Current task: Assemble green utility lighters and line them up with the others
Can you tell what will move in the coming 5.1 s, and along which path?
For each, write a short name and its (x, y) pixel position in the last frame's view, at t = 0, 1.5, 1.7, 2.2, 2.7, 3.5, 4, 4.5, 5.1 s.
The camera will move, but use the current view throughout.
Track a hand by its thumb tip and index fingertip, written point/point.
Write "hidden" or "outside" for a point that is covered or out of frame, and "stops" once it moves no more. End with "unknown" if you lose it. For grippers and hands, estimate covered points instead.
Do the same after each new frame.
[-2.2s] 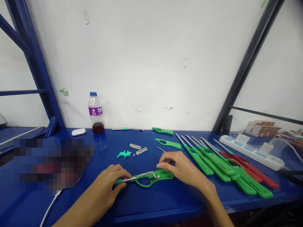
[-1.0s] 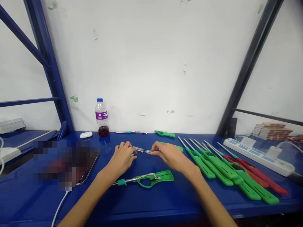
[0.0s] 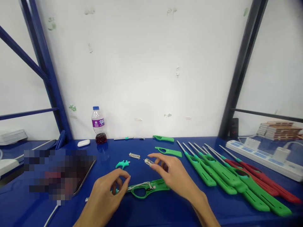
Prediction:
clear lighter gas tank: (151, 163) (137, 176) (137, 175) (137, 175) (135, 179) (131, 184) (153, 158) (154, 172) (154, 186)
left hand: (128, 176)/(128, 179) (122, 178)/(124, 178) (121, 178)/(123, 180) (122, 178)/(123, 180) (117, 180)/(116, 195) (112, 182)/(107, 204) (132, 182)/(139, 178) (125, 185)/(132, 191) (123, 187)/(132, 194)
right hand: (150, 164)/(147, 160) (137, 178)/(131, 175) (138, 175)/(132, 175) (138, 175)/(132, 176) (131, 186)/(129, 181) (127, 193)/(124, 187) (156, 157)/(152, 161) (154, 180)/(156, 180) (158, 179)/(154, 191)

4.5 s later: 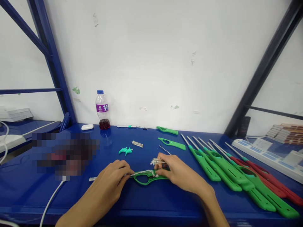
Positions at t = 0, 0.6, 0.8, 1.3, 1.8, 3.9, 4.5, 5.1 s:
clear lighter gas tank: (159, 162) (158, 176) (158, 177) (157, 176) (157, 176) (160, 174) (158, 169) (156, 163)
left hand: (128, 172)/(134, 178) (126, 173)/(134, 180) (126, 172)/(134, 180) (127, 173)/(134, 179) (139, 179)/(149, 179) (138, 179)/(148, 177) (138, 179)/(149, 174) (138, 178)/(147, 174)
right hand: (157, 170)/(160, 171) (161, 170)/(156, 180) (160, 169)/(154, 181) (156, 167)/(156, 181) (155, 167)/(160, 180) (163, 172)/(160, 181) (157, 170)/(162, 176) (153, 177)/(158, 175)

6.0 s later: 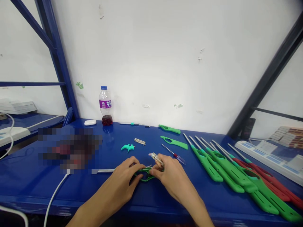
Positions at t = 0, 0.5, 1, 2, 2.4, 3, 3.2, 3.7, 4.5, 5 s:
clear lighter gas tank: (158, 160) (159, 158) (159, 159) (157, 161) (158, 160) (158, 163) (158, 163) (157, 164) (155, 165) (154, 167)
left hand: (140, 173)/(148, 171) (140, 172)/(149, 171) (140, 172)/(148, 171) (140, 172)/(148, 170) (140, 172)/(146, 174) (139, 171)/(145, 176) (140, 171)/(145, 175) (139, 171)/(146, 173) (139, 172)/(145, 174) (136, 170)/(140, 175)

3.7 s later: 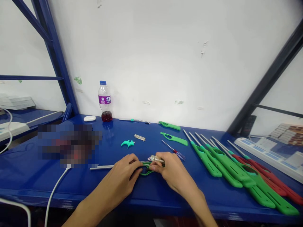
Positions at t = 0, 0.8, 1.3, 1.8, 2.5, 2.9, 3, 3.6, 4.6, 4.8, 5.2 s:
left hand: (139, 167)/(146, 168) (139, 167)/(145, 169) (137, 166)/(140, 170) (134, 164)/(137, 169) (131, 165)/(137, 169) (132, 167)/(140, 170) (132, 168)/(140, 171) (134, 169)/(141, 174) (132, 170)/(139, 174) (132, 169)/(139, 173) (132, 170)/(139, 171)
right hand: (153, 167)/(161, 169) (151, 162)/(154, 168) (150, 164)/(154, 171) (151, 165)/(155, 172) (152, 164)/(154, 172) (151, 164)/(155, 172) (152, 164)/(155, 172) (152, 164)/(158, 170) (156, 158)/(155, 166) (155, 160)/(156, 168) (153, 162)/(162, 167)

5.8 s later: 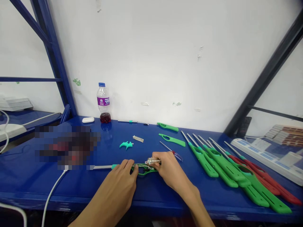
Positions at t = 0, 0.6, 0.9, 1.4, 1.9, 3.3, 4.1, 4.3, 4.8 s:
clear lighter gas tank: (153, 161) (151, 167) (150, 167) (150, 167) (150, 167) (149, 161) (148, 162) stops
left hand: (127, 179)/(137, 173) (127, 179)/(138, 173) (128, 176)/(135, 179) (128, 173)/(134, 176) (137, 163)/(144, 162) (138, 161)/(143, 161) (138, 162)/(144, 162) (139, 162)/(144, 164) (138, 162)/(144, 165)
right hand: (155, 162)/(158, 169) (161, 166)/(156, 172) (159, 164)/(149, 170) (157, 166)/(150, 171) (154, 164)/(154, 171) (149, 155)/(156, 172) (148, 157)/(158, 172) (148, 157)/(158, 173) (147, 158)/(153, 175)

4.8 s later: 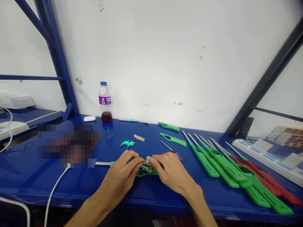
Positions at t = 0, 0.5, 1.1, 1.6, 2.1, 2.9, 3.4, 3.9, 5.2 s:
clear lighter gas tank: (149, 162) (148, 162) (148, 162) (149, 161) (148, 162) (154, 155) (154, 157) (157, 158) (159, 169)
right hand: (149, 157)/(154, 174) (149, 156)/(156, 173) (148, 158)/(155, 173) (150, 155)/(157, 172) (148, 157)/(153, 173) (150, 156)/(148, 152) (151, 157)/(148, 156) (154, 158)/(150, 158) (157, 171)/(151, 172)

